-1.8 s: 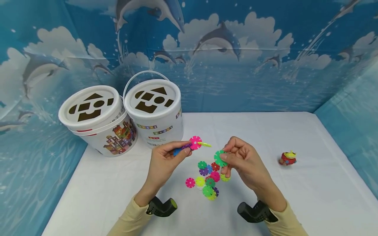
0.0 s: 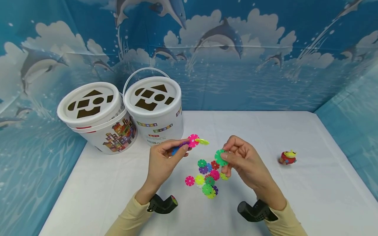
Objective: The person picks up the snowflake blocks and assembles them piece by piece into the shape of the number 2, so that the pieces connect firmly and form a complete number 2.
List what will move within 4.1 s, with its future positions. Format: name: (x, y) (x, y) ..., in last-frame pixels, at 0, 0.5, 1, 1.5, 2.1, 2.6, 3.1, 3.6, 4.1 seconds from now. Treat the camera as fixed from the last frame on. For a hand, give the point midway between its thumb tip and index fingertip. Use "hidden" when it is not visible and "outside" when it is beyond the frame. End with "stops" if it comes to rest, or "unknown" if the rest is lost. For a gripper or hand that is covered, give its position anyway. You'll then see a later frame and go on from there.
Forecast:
multicolored snowflake block chain: (193, 140) (194, 144) (195, 146) (197, 145) (198, 146) (198, 145) (190, 149) (190, 153) (189, 155)
green snowflake block: (221, 157) (220, 153) (221, 150) (220, 151) (219, 150) (218, 151) (212, 153) (209, 158) (210, 157)
left hand: (193, 145) (195, 146) (197, 148) (198, 148) (198, 148) (198, 148) (201, 152) (203, 158) (202, 155)
right hand: (230, 154) (228, 149) (229, 147) (228, 148) (227, 148) (226, 149) (220, 151) (217, 157) (215, 155)

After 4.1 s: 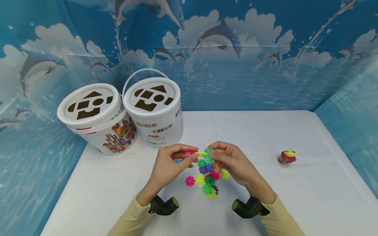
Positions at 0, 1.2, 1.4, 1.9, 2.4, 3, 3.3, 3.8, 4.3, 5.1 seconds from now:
multicolored snowflake block chain: (188, 155) (208, 136) (208, 136) (210, 134) (211, 130) (209, 131) (208, 129) (213, 126) (212, 127) (210, 125)
green snowflake block: (210, 156) (226, 144) (227, 145) (228, 144) (227, 143) (223, 145) (220, 144) (220, 144) (218, 145) (218, 142)
pink snowflake block: (190, 181) (190, 181) (190, 181) (200, 180) (221, 159) (221, 154) (219, 154) (218, 153) (216, 154) (219, 150)
left hand: (202, 154) (199, 181) (198, 182) (205, 181) (220, 160) (220, 159) (221, 159) (220, 159) (220, 159) (223, 156)
right hand: (215, 155) (236, 141) (237, 141) (238, 141) (237, 140) (233, 146) (230, 147) (229, 148) (227, 150) (225, 147)

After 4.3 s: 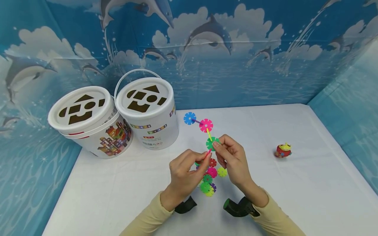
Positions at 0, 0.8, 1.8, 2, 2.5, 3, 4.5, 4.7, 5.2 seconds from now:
multicolored snowflake block chain: (206, 125) (204, 123) (216, 125) (216, 125) (216, 126) (214, 131) (214, 130) (213, 127) (211, 129)
green snowflake block: (213, 144) (212, 140) (231, 134) (232, 135) (232, 139) (231, 145) (231, 145) (228, 143) (225, 144)
pink snowflake block: (209, 153) (211, 149) (238, 141) (238, 141) (239, 147) (238, 156) (238, 155) (234, 154) (231, 153)
yellow snowflake block: (200, 180) (200, 180) (200, 180) (198, 178) (198, 178) (198, 177) (200, 162) (210, 163) (219, 162)
left hand: (215, 157) (218, 154) (207, 179) (206, 180) (206, 179) (206, 179) (204, 164) (211, 164) (219, 168)
right hand: (222, 148) (220, 145) (244, 136) (244, 136) (244, 139) (243, 146) (244, 147) (241, 145) (233, 144)

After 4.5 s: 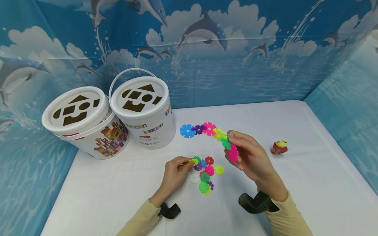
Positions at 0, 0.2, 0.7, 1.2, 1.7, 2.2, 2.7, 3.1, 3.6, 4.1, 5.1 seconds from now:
multicolored snowflake block chain: (209, 128) (208, 125) (206, 128) (203, 130) (203, 131) (200, 131) (199, 130) (200, 126) (200, 123) (204, 123) (189, 115)
green snowflake block: (226, 143) (223, 141) (220, 142) (218, 144) (219, 145) (216, 146) (213, 145) (213, 142) (211, 141) (212, 143) (202, 132)
pink snowflake block: (233, 153) (229, 152) (226, 151) (225, 154) (226, 154) (223, 155) (218, 155) (215, 152) (211, 152) (208, 153) (200, 144)
yellow snowflake block: (194, 161) (202, 162) (209, 164) (212, 167) (212, 168) (212, 168) (208, 167) (207, 166) (204, 162) (202, 162) (194, 153)
left hand: (200, 163) (207, 163) (215, 167) (218, 170) (218, 171) (218, 171) (217, 171) (218, 171) (214, 166) (210, 164) (202, 160)
right hand: (238, 145) (236, 143) (228, 142) (225, 143) (225, 144) (224, 143) (224, 146) (224, 145) (219, 146) (217, 150) (207, 157)

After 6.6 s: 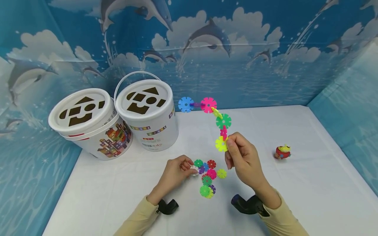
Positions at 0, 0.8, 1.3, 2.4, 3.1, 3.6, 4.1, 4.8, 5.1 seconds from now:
multicolored snowflake block chain: (209, 105) (196, 124) (190, 132) (199, 122) (195, 119) (192, 118) (192, 117) (193, 112) (201, 106)
green snowflake block: (223, 121) (216, 133) (211, 141) (218, 133) (215, 131) (208, 131) (207, 131) (207, 126) (214, 119)
pink snowflake block: (224, 132) (225, 142) (221, 148) (227, 141) (222, 140) (210, 141) (208, 142) (208, 136) (215, 129)
yellow snowflake block: (222, 144) (232, 153) (229, 159) (235, 153) (227, 152) (211, 152) (208, 152) (208, 145) (215, 138)
white snowflake block: (194, 170) (199, 165) (196, 166) (193, 161) (195, 163) (200, 161) (200, 161) (202, 153) (208, 145)
left hand: (201, 170) (202, 164) (198, 165) (195, 162) (198, 164) (204, 165) (205, 165) (207, 157) (213, 172)
right hand: (231, 146) (237, 151) (234, 156) (241, 152) (235, 151) (220, 154) (215, 154) (214, 150) (220, 143)

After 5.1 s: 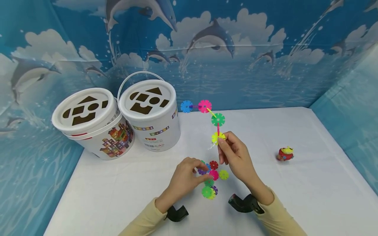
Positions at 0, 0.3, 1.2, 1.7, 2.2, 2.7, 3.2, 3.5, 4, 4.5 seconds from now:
multicolored snowflake block chain: (205, 106) (206, 105) (204, 107) (199, 111) (195, 115) (192, 117) (181, 115) (179, 116) (191, 106) (194, 104)
green snowflake block: (218, 119) (220, 119) (220, 120) (216, 122) (212, 126) (208, 127) (199, 122) (196, 120) (209, 110) (213, 107)
pink snowflake block: (219, 130) (220, 129) (221, 130) (218, 134) (214, 136) (211, 138) (204, 132) (201, 129) (214, 119) (217, 116)
yellow snowflake block: (219, 138) (220, 138) (222, 140) (219, 142) (216, 145) (213, 146) (207, 141) (206, 137) (219, 127) (223, 124)
white snowflake block: (212, 146) (214, 146) (216, 149) (214, 152) (211, 155) (208, 156) (205, 150) (204, 148) (215, 137) (220, 133)
light green snowflake block: (207, 192) (207, 192) (205, 165) (207, 162) (206, 163) (205, 162) (200, 159) (200, 157) (212, 145) (217, 142)
left hand: (216, 173) (216, 188) (209, 165) (210, 164) (209, 164) (208, 162) (204, 158) (204, 155) (214, 161) (208, 165)
right hand: (224, 144) (226, 143) (229, 144) (226, 147) (221, 150) (219, 151) (211, 159) (209, 161) (222, 149) (225, 146)

